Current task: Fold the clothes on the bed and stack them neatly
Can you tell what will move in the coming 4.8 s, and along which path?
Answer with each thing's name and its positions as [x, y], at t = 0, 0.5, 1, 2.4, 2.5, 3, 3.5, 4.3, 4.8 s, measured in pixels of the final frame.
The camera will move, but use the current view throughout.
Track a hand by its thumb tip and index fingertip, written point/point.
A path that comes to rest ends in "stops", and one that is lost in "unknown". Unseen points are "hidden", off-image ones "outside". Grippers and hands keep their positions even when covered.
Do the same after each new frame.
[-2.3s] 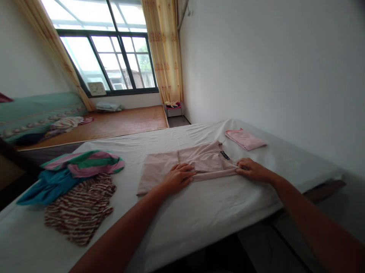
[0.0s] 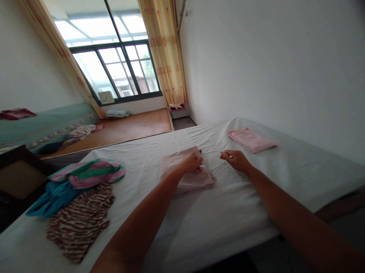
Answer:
pale pinkish-beige shirt: [188, 176] [184, 169] [181, 171] [182, 177] [183, 177] [183, 178] [183, 178] [180, 170] [181, 171]
left hand: [200, 157]/[200, 153] [188, 184]/[193, 174] [191, 190]/[199, 183] [169, 168]/[173, 163] [168, 168]/[170, 163] [167, 165]/[160, 156] [171, 168]/[175, 159] [164, 162]/[163, 154] [161, 164]/[164, 159]
right hand: [221, 153]/[220, 159] [198, 165]/[194, 164] [190, 159]/[186, 155] [191, 164]/[186, 161] [194, 162]/[189, 158] [194, 163]/[191, 159] [194, 161]/[192, 153] [191, 159]/[191, 156] [190, 163]/[190, 153]

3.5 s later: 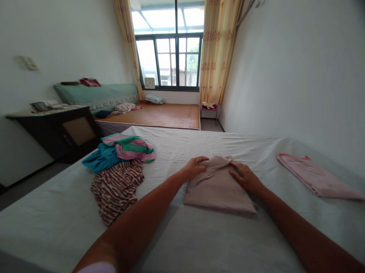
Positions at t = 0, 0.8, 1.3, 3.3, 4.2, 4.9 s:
pale pinkish-beige shirt: [218, 187] [220, 178] [220, 179] [340, 184] stops
green and pink striped shirt: [131, 147] [131, 147] [131, 147] [131, 147] hidden [230, 185]
left hand: [206, 170]/[211, 161] [200, 160]/[200, 152] [193, 161]/[196, 156] [200, 171]/[204, 166] unknown
right hand: [231, 172]/[229, 162] [233, 170]/[230, 166] [230, 173]/[229, 161] [248, 180]/[244, 172] [233, 182]/[226, 174] [269, 177]/[258, 175]

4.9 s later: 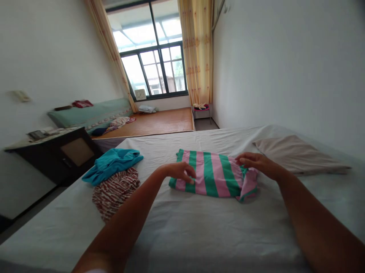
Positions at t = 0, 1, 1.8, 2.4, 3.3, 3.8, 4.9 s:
green and pink striped shirt: [212, 174] [201, 162] [205, 164] [206, 171] [201, 180] [202, 131] [195, 165]
right hand: [240, 161]/[235, 162] [243, 150]/[244, 145] [240, 156]/[240, 155] [237, 172]/[248, 180] [236, 150]/[233, 148] [263, 112]/[261, 109] [232, 167]/[233, 163]

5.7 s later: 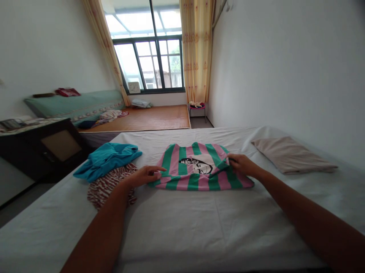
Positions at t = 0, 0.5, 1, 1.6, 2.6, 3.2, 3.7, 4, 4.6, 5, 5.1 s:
left hand: [162, 177]/[165, 173] [160, 164]/[161, 164] [169, 150]/[168, 146] [166, 149]/[168, 145] [161, 159]/[164, 157] [164, 153]/[169, 145] [176, 154]/[178, 150] [172, 159]/[177, 151] [173, 155]/[176, 149] [174, 158]/[178, 153] [174, 158]/[177, 157]
right hand: [228, 161]/[224, 163] [221, 147]/[222, 143] [216, 153]/[215, 156] [219, 141]/[218, 135] [211, 162]/[211, 163] [222, 145]/[218, 142] [218, 146]/[219, 145] [215, 146]/[213, 142] [225, 154]/[227, 154] [218, 166]/[216, 161] [219, 158]/[219, 159]

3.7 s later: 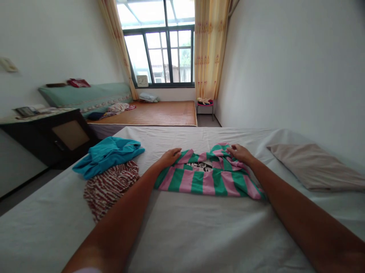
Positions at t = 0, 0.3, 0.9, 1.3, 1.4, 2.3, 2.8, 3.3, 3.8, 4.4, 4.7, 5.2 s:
left hand: [181, 154]/[183, 150] [176, 160]/[182, 151] [178, 155]/[181, 149] [178, 159]/[183, 153] [178, 158]/[182, 157] [171, 157]/[179, 154] [167, 156]/[167, 153] [171, 155]/[175, 155] [190, 169]/[196, 170] [211, 186]/[216, 187] [210, 184]/[216, 183] [211, 184]/[217, 183]
right hand: [228, 148]/[229, 148] [225, 149]/[223, 143] [239, 161]/[241, 160] [228, 173]/[226, 167] [231, 165]/[229, 165] [231, 179]/[226, 169] [235, 170]/[231, 162] [240, 165]/[240, 174] [239, 188]/[233, 189] [236, 187]/[233, 183] [237, 169]/[237, 163] [241, 163]/[237, 162]

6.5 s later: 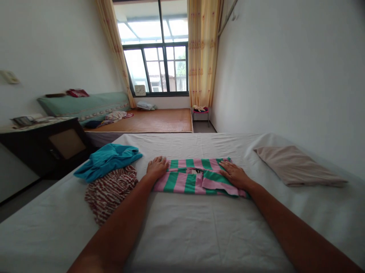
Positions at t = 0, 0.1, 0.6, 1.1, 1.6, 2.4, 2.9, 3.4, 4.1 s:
green and pink striped shirt: [197, 177] [198, 176] [197, 178] [198, 177] [183, 174] [207, 174] [201, 173] [203, 174] [206, 175]
left hand: [169, 163]/[167, 159] [167, 164]/[165, 159] [165, 165]/[158, 165] [165, 163]/[168, 162] [153, 165]/[153, 166] [216, 159]/[213, 154] [200, 177]/[201, 168] [209, 196]/[221, 191] [201, 180]/[204, 172]
right hand: [220, 171]/[218, 164] [220, 171]/[219, 164] [221, 172]/[218, 165] [221, 173]/[218, 166] [233, 163]/[229, 160] [236, 162]/[230, 161] [207, 178]/[202, 170] [217, 167]/[210, 163] [215, 172]/[216, 158]

